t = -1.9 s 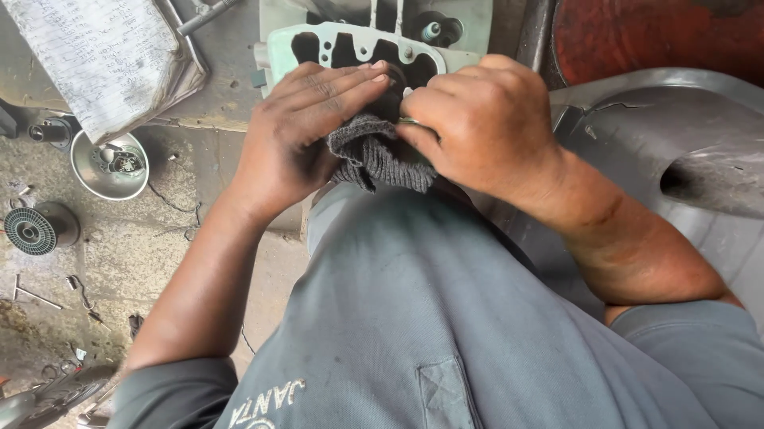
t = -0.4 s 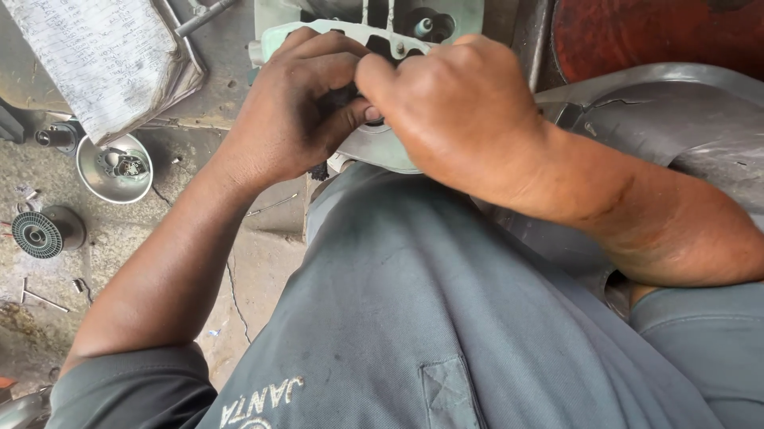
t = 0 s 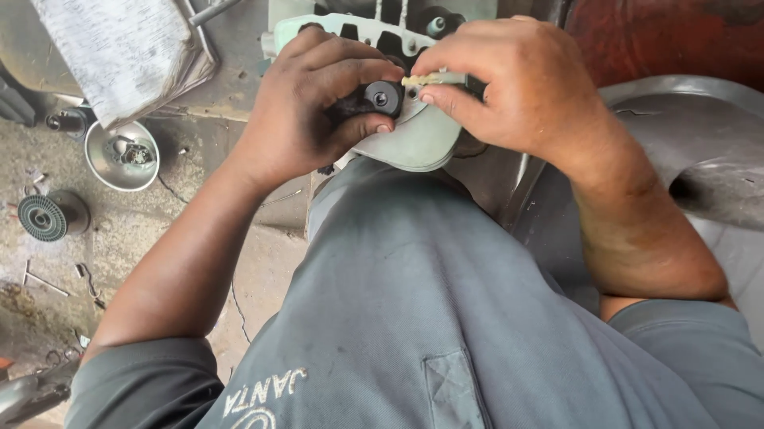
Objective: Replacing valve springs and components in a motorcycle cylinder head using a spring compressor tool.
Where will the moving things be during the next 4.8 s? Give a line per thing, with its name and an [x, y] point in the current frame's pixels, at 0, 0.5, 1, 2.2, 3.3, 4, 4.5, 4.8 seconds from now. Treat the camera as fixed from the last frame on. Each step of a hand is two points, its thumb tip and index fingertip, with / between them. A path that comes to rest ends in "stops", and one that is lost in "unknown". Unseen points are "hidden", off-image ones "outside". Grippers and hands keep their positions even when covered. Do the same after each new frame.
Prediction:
small flat metal tweezers: [439, 80] [437, 78] [440, 98] [417, 87] [425, 93] [447, 82] [453, 77] [448, 84]
left hand: [393, 133]/[388, 78] [405, 134]/[380, 66] [386, 131]/[391, 77] [386, 125]/[363, 79] [378, 121]/[362, 86] [378, 125]/[374, 100] [373, 128]/[369, 104] [374, 128]/[365, 106]
right hand: [422, 96]/[426, 79] [418, 94]/[425, 82] [421, 114]/[428, 100] [404, 99]/[402, 87] [403, 114]/[394, 98] [404, 113]/[414, 88] [402, 113]/[406, 94] [398, 116]/[405, 97]

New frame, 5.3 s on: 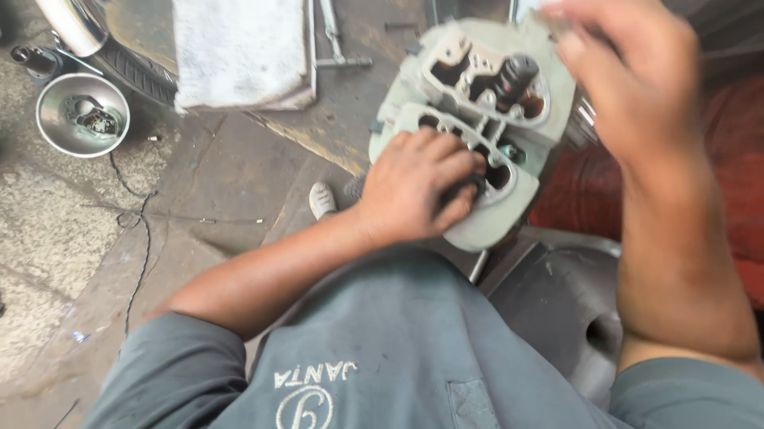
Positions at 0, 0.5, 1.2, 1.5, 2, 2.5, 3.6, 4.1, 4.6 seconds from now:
dark grey knitted rag: hidden [373, 182] [377, 172] [378, 169] [377, 161] [388, 164] hidden hidden hidden
small flat metal tweezers: [549, 21] outside outside outside outside outside outside outside hidden
splined steel shaft: hidden hidden outside outside outside outside [693, 83] [658, 96] [625, 122]
left hand: [468, 196]/[476, 169] [495, 200]/[498, 170] [503, 192]/[505, 160] [507, 192]/[509, 160] [504, 186]/[506, 156] [518, 190]/[521, 160] [516, 197]/[518, 175] [518, 199]/[518, 177] [513, 202]/[526, 183]
right hand: [562, 49]/[563, 45] outside outside outside outside outside [694, 110]/[658, 61] [642, 117]/[613, 86] [595, 158]/[582, 123]

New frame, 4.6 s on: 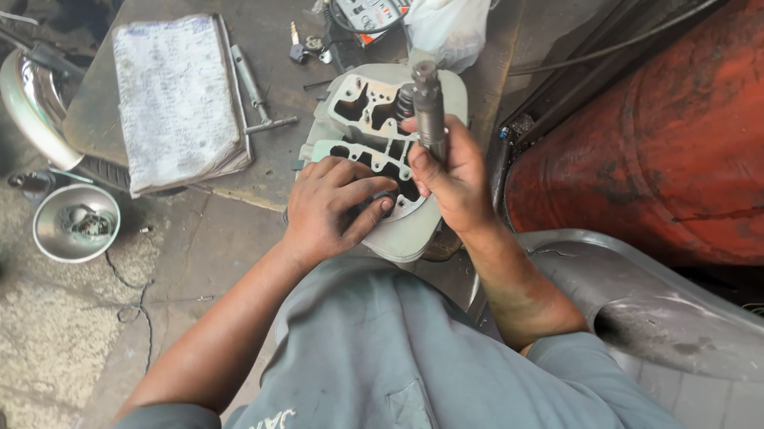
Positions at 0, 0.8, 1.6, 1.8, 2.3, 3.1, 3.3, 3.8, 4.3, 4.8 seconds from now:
dark grey knitted rag: hidden hidden [326, 229] [331, 235] [324, 232] [298, 218] [300, 222] [300, 219] [304, 201] [302, 170]
splined steel shaft: [431, 119] [398, 159] [402, 185] [412, 194] [401, 192] [389, 184] [397, 185] [402, 185] [386, 220] [545, 301]
left hand: [388, 206]/[391, 187] [385, 198]/[380, 177] [365, 213]/[360, 171] [372, 231]/[370, 192] [347, 215]/[354, 179] [313, 174]/[317, 144] [317, 168]/[321, 140] [318, 150]/[334, 159] [346, 203]/[332, 193] [414, 226]/[417, 176]
right hand: [418, 153]/[411, 128] [385, 178]/[401, 126] [405, 172]/[421, 141] [403, 173]/[428, 157] [403, 172]/[420, 152] [434, 223]/[452, 196] [445, 221]/[459, 190] [421, 221]/[451, 183] [444, 271]/[452, 234] [470, 282]/[491, 274]

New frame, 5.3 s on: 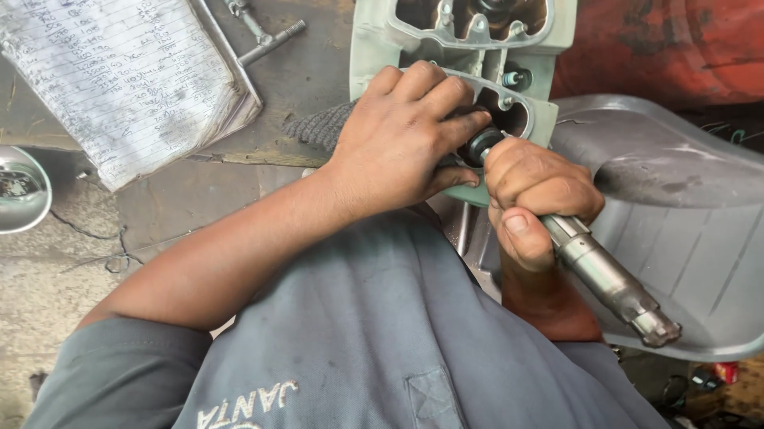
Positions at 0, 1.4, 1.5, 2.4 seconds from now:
splined steel shaft: [587, 256] [639, 269] [638, 264] [646, 246]
right hand: [509, 212]/[520, 211] [555, 228]/[556, 227] [547, 225]/[548, 221] [556, 209]/[561, 210]

